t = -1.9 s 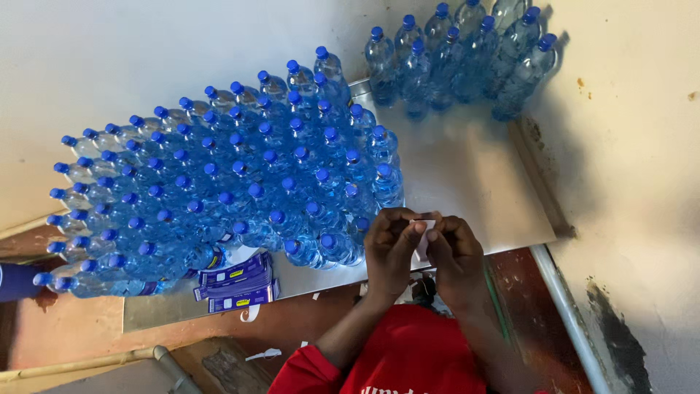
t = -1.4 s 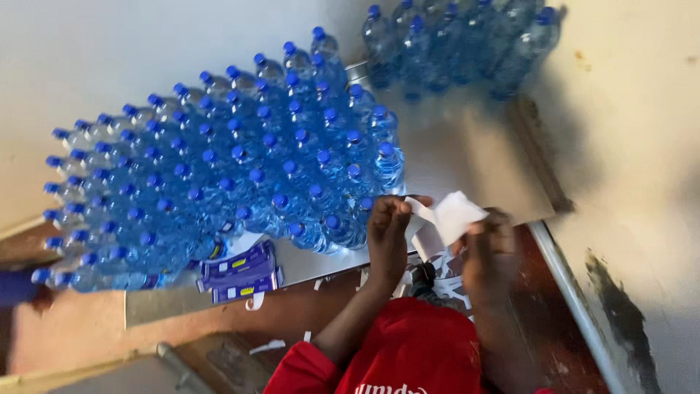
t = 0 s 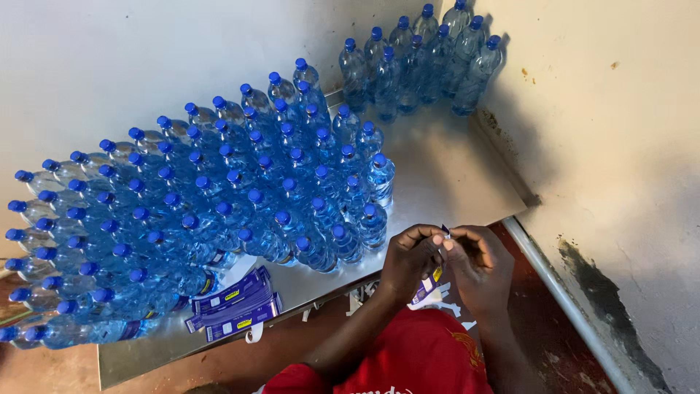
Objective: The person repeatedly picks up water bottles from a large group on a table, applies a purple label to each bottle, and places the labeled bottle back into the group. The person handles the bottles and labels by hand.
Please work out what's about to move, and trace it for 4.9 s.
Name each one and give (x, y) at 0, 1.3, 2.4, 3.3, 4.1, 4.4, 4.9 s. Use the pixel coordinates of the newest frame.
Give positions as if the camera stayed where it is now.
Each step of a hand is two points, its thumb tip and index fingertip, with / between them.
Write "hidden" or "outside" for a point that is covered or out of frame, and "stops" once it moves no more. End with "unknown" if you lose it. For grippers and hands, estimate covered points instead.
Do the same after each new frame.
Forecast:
clear water bottle with blue cap: (477, 77) (477, 77) (480, 71) (449, 168) stops
purple bottle label: (433, 274) (434, 202) (524, 241) (440, 196) stops
left hand: (440, 242)/(444, 242) (428, 215)/(434, 219) (504, 72)/(468, 53) (445, 192)/(425, 193) (423, 191)/(424, 198) (424, 194)/(427, 198) (419, 183)/(427, 192)
right hand: (452, 243)/(454, 238) (502, 272)/(486, 262) (557, 241)/(564, 236) (460, 202)/(470, 203) (471, 208)/(475, 212) (473, 211)/(477, 214) (472, 216)/(476, 219)

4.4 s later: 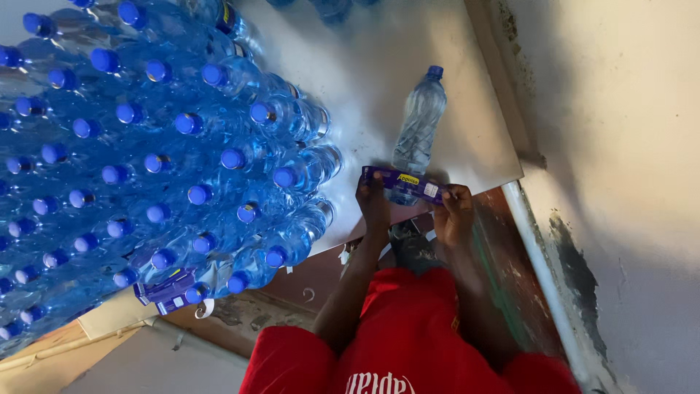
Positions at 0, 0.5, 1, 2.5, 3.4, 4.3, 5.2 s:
clear water bottle with blue cap: (419, 131) (419, 131) (419, 131) (400, 161) (422, 225) (328, 244) (301, 255)
purple bottle label: (406, 183) (403, 183) (406, 178) (392, 201) (391, 259) hidden hidden
left hand: (378, 173)/(383, 180) (369, 164)/(380, 177) (375, 160)/(379, 169) (374, 188)/(375, 186) (381, 221)/(382, 216) (301, 284)/(315, 284) (175, 272)/(179, 270)
right hand: (446, 191)/(453, 192) (444, 198)/(449, 200) (446, 184)/(448, 186) (419, 176)/(419, 175) (444, 227)/(415, 193) (324, 249)/(359, 195) (389, 249)/(405, 217)

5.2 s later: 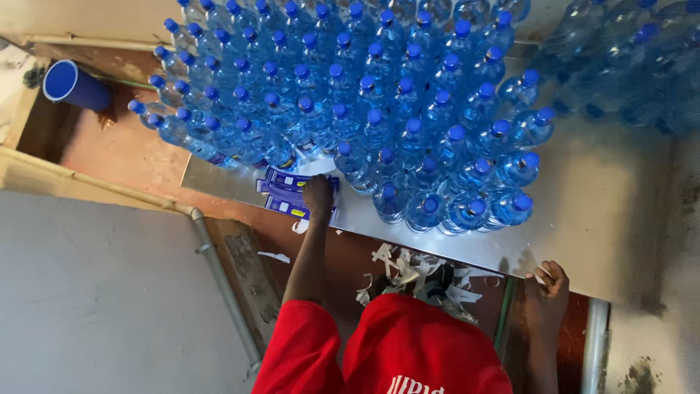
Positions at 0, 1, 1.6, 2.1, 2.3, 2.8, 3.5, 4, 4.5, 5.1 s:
purple bottle label: (301, 182) (430, 250) (481, 254) (469, 271) (486, 262) (585, 308) (539, 295) (542, 235) (590, 316) (680, 303)
left hand: (329, 178)/(327, 181) (416, 240)/(403, 223) (484, 261)/(474, 242) (479, 257)/(469, 251) (463, 231)/(461, 236) (482, 311)/(487, 292) (531, 292)/(536, 297) (476, 234)/(485, 234) (527, 341)/(540, 337) (655, 215)/(630, 213)
right hand: (529, 273)/(553, 260) (447, 254)/(444, 251) (487, 257)/(476, 260) (484, 268)/(481, 263) (532, 279)/(533, 274) (645, 335)/(630, 313) (560, 310)/(558, 300) (542, 326)/(540, 321) (559, 353)/(627, 328) outside

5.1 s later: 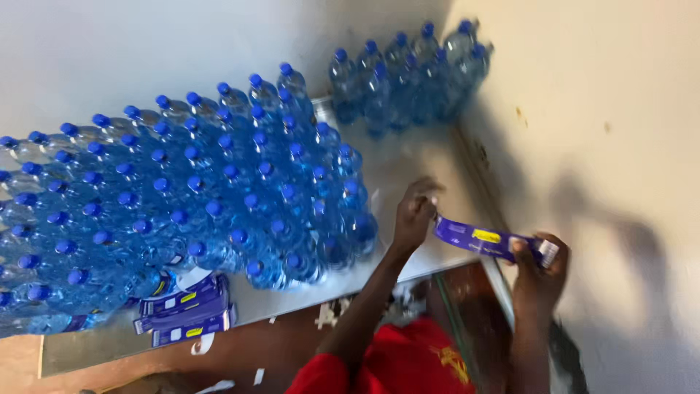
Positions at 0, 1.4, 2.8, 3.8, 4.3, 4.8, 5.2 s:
clear water bottle with blue cap: (465, 80) (465, 80) (465, 80) (419, 192) (440, 219) (390, 220) (391, 170)
purple bottle label: (490, 241) (422, 217) (422, 223) (410, 230) (419, 262) hidden hidden
left hand: (436, 191)/(426, 196) (436, 216)/(416, 206) (402, 210)/(403, 215) (399, 214)/(393, 224) (424, 217)/(424, 229) (330, 299)/(344, 298) (232, 337)/(242, 348)
right hand: (518, 247)/(538, 241) (437, 214)/(445, 213) (440, 214)/(441, 219) (402, 185)/(426, 186) (430, 224)/(435, 208) (373, 232)/(395, 205) (372, 171)/(407, 147)

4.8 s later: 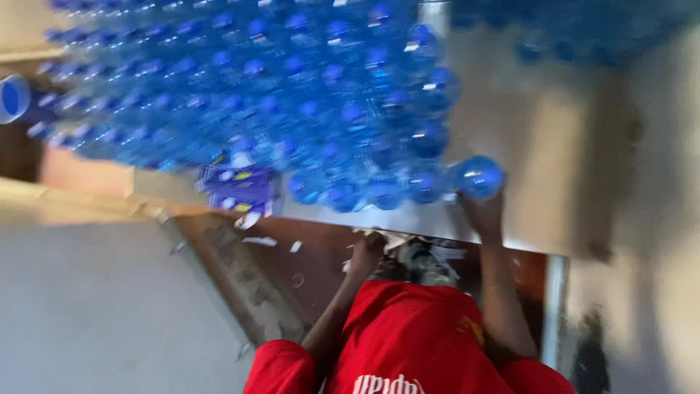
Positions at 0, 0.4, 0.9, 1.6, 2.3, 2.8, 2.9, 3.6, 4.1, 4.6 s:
clear water bottle with blue cap: (472, 178) (507, 113) (432, 9) (438, 8) stops
clear water bottle with blue cap: outside outside outside outside outside outside outside (512, 98) (486, 126) (486, 126)
clear water bottle with blue cap: (565, 13) (565, 13) (565, 13) (565, 13) (565, 13) (534, 1) outside (521, 147) (509, 171) (511, 171)
purple bottle label: hidden hidden hidden (244, 176) (245, 159) (254, 181) (255, 180) (246, 180) (259, 187) (244, 176)
left hand: (372, 225)/(386, 230) (275, 223)/(281, 234) (276, 265)/(283, 277) (266, 169)/(263, 160) (279, 157)/(282, 162) (264, 179)/(261, 176) (263, 182)/(262, 180) (246, 181)/(247, 201) (254, 186)/(255, 196) (253, 175)/(248, 185)
right hand: (445, 184)/(488, 160) (480, 107)/(548, 89) (437, 14)/outside (506, 198)/(513, 206) (505, 24)/outside outside outside (518, 92)/(548, 84) (515, 129)/(539, 113) (317, 224)/(319, 195)

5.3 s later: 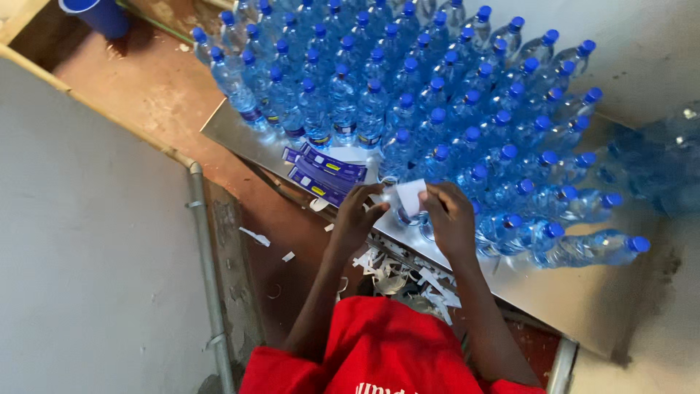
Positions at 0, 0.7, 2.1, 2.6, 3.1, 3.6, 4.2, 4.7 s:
purple bottle label: (407, 198) (444, 239) (478, 284) (564, 313) (535, 327) (523, 305) (535, 325) (541, 350)
left hand: (393, 211)/(387, 193) (450, 240)/(456, 216) (479, 265)/(480, 267) (495, 337)/(478, 315) (437, 307)/(432, 313) (517, 290)/(524, 293) (536, 326)/(538, 324) (542, 345)/(544, 344)
right hand: (422, 197)/(422, 190) (451, 244)/(442, 245) (490, 279)/(488, 273) (549, 344)/(545, 338) (590, 346)/(591, 339) (545, 316)/(569, 308) (552, 330)/(543, 316) (560, 359)/(555, 345)

